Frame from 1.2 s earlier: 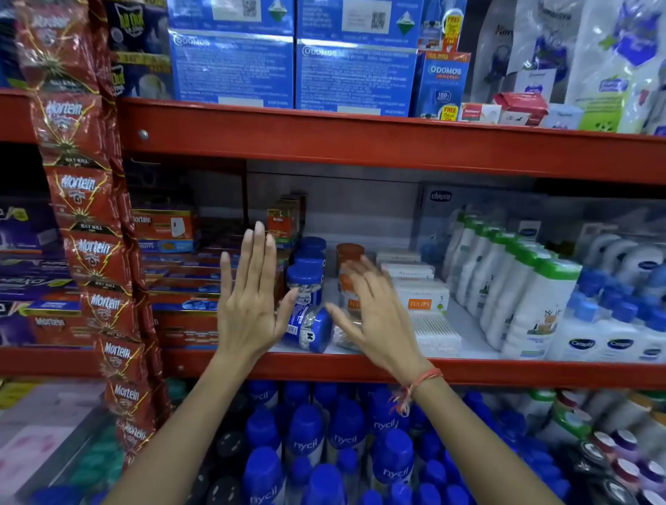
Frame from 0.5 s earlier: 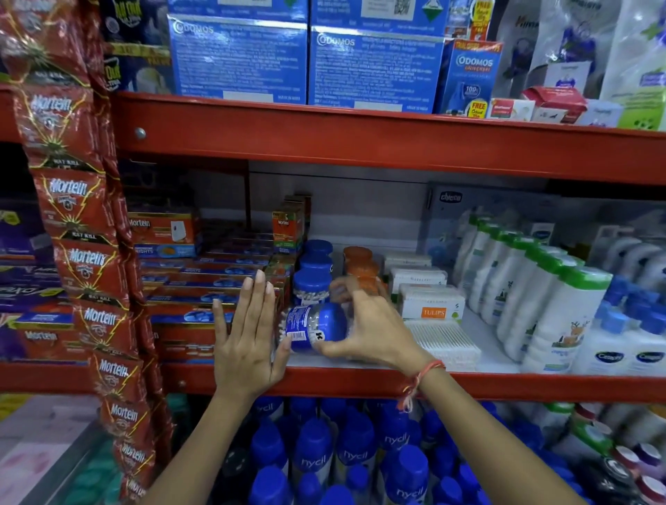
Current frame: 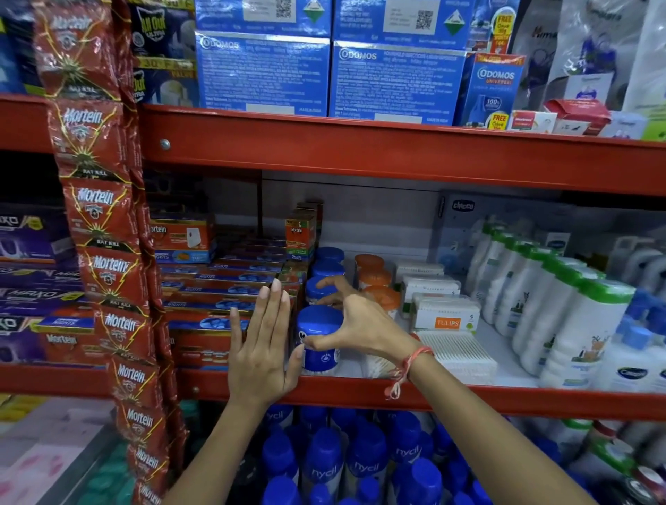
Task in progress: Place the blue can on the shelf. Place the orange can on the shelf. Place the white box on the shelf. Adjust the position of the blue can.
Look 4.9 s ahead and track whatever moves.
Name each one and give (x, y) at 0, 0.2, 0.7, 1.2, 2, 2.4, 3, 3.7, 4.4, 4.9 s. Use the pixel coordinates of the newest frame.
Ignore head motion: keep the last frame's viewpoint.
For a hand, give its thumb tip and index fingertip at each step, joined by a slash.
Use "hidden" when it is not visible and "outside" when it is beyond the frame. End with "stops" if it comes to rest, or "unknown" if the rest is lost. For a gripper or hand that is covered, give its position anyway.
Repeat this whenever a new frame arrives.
orange-lidded cotton bud can: (381, 365) (381, 365) (396, 358) (392, 347) (384, 347) stops
white cotton swab box: (456, 356) (456, 356) (456, 356) (456, 356) (456, 356) (453, 362) (460, 347) (466, 354) (470, 358) (470, 358)
right hand: (304, 342)/(317, 287) (314, 345)/(323, 284) (416, 386)/(398, 330) (395, 351)/(378, 305) (424, 344)/(427, 317) (410, 335)/(458, 327) (425, 332)/(494, 329) (425, 337)/(514, 327) (329, 284)/(323, 264) (308, 307)/(305, 290)

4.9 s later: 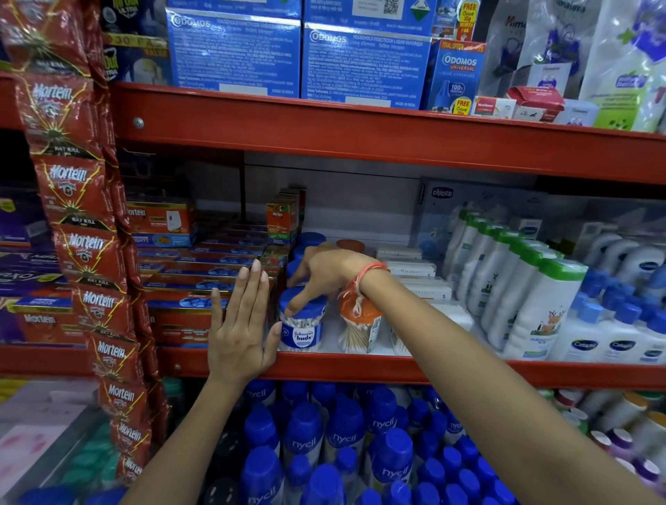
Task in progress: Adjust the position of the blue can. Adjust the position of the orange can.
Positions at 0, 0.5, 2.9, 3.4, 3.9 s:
right hand: (285, 285)/(283, 269) (283, 307)/(307, 299) unknown

